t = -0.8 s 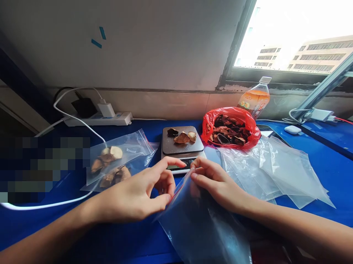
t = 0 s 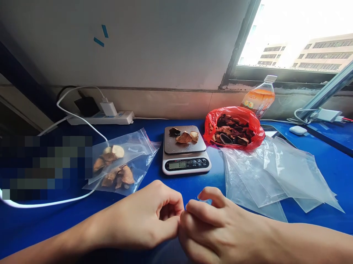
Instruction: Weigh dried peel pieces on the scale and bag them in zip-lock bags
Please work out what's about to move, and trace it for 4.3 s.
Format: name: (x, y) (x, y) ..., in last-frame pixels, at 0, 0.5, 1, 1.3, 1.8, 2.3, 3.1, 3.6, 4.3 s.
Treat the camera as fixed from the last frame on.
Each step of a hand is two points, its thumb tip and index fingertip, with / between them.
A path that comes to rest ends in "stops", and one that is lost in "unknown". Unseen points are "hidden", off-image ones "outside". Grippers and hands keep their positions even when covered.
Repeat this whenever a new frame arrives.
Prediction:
clear zip-lock bag: (176, 249) (188, 236) (194, 223) (118, 211) (141, 179) (137, 166) (130, 170) (130, 168) (127, 166)
orange-brown dried peel piece: (184, 138) (184, 138) (184, 138) (184, 138) (184, 138) (183, 139) (170, 148) hidden hidden
left hand: (180, 224)/(172, 231) (176, 197)/(178, 200) (171, 183)/(175, 191) (149, 144)/(151, 140) (179, 206)/(166, 137) (168, 176)/(160, 128) (167, 169)/(153, 126) (165, 168)/(152, 125) (161, 162)/(146, 119)
right hand: (187, 234)/(183, 232) (196, 217)/(196, 224) (202, 174)/(208, 180) (172, 178)/(169, 172) (174, 189)/(173, 193) (186, 141)/(186, 138) (177, 146)/(176, 151) (190, 152)/(185, 150) (174, 130)/(173, 130)

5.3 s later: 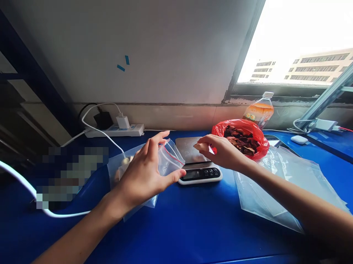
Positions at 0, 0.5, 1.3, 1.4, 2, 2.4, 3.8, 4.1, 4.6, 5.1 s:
clear zip-lock bag: (151, 176) (151, 174) (172, 188) (172, 189) (181, 232) (184, 228) (140, 171) (139, 156) stops
small dark dried peel piece: hidden hidden (180, 183) (180, 184) (200, 222) (202, 220) (151, 167) hidden hidden hidden
orange-brown dried peel piece: hidden hidden (172, 213) (172, 214) (186, 262) (183, 257) (141, 194) hidden hidden hidden
pale dried peel piece: (201, 147) (196, 164) (183, 207) (184, 209) (202, 259) (202, 250) (155, 187) hidden hidden hidden
left hand: (181, 169)/(167, 134) (188, 176)/(174, 138) (166, 145)/(161, 138) (167, 145)/(161, 139) (183, 170)/(191, 164) (188, 171)/(187, 177) (129, 130)/(129, 128) (138, 119)/(128, 107) (154, 162)/(156, 151) (155, 162)/(157, 152)
right hand: (200, 148)/(198, 148) (182, 172)/(183, 172) (217, 149)/(228, 142) (215, 154)/(223, 147) (187, 176)/(190, 181) (192, 179)/(195, 185) (241, 128)/(239, 134) (242, 142)/(238, 142) (238, 140)/(237, 141) (231, 146)/(234, 152)

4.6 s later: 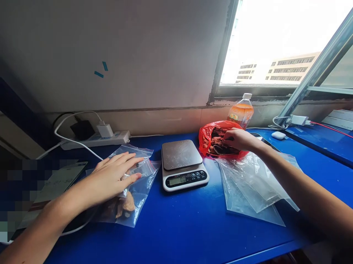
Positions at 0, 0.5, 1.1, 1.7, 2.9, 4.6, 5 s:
curled dried peel piece: hidden hidden (212, 141) (175, 152) stops
dark dried peel piece: hidden hidden hidden hidden (204, 143) (185, 149) (185, 149)
right hand: (224, 141)/(224, 142) (218, 147)/(221, 153) (211, 144)/(210, 146) (182, 149)/(181, 150) (206, 141)/(205, 143) (224, 148)/(217, 144) (225, 136)/(225, 127)

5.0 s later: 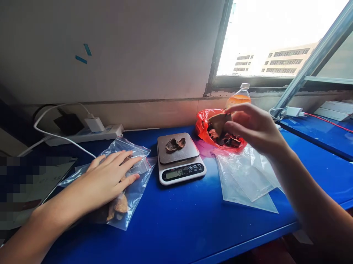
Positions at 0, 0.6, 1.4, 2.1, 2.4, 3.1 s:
large brown dried peel piece: (219, 122) (237, 107) (211, 143) stops
tan dried peel piece: hidden hidden hidden (214, 130) (190, 150) (185, 149)
right hand: (223, 126)/(223, 117) (238, 110)/(247, 104) (217, 135)/(217, 133) (215, 133)/(213, 130) (191, 150)/(188, 147) (235, 124)/(231, 117)

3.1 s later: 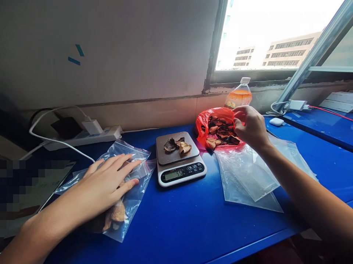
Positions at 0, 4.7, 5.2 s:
clear zip-lock bag: hidden (228, 177) (231, 208)
right hand: (236, 122)/(231, 115) (215, 145)/(208, 151) (208, 167)/(204, 177)

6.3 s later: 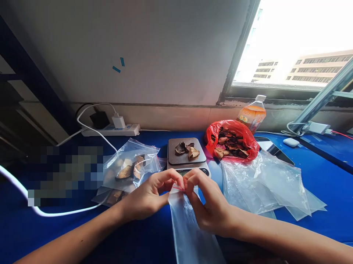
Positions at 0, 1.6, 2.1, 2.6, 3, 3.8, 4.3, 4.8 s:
clear zip-lock bag: (194, 227) (171, 226) (155, 174) (140, 172) (141, 170) stops
left hand: (187, 199)/(180, 195) (167, 171)/(162, 186) (179, 186)/(183, 143) (168, 181)/(164, 143) (167, 182)/(166, 146) (165, 177)/(162, 142) (165, 180)/(164, 146) (168, 177)/(162, 144)
right hand: (190, 191)/(189, 200) (191, 196)/(194, 203) (182, 172)/(175, 173) (201, 156)/(198, 153) (189, 155)/(190, 150) (199, 148)/(191, 147) (182, 145)/(173, 142) (187, 147)/(178, 147)

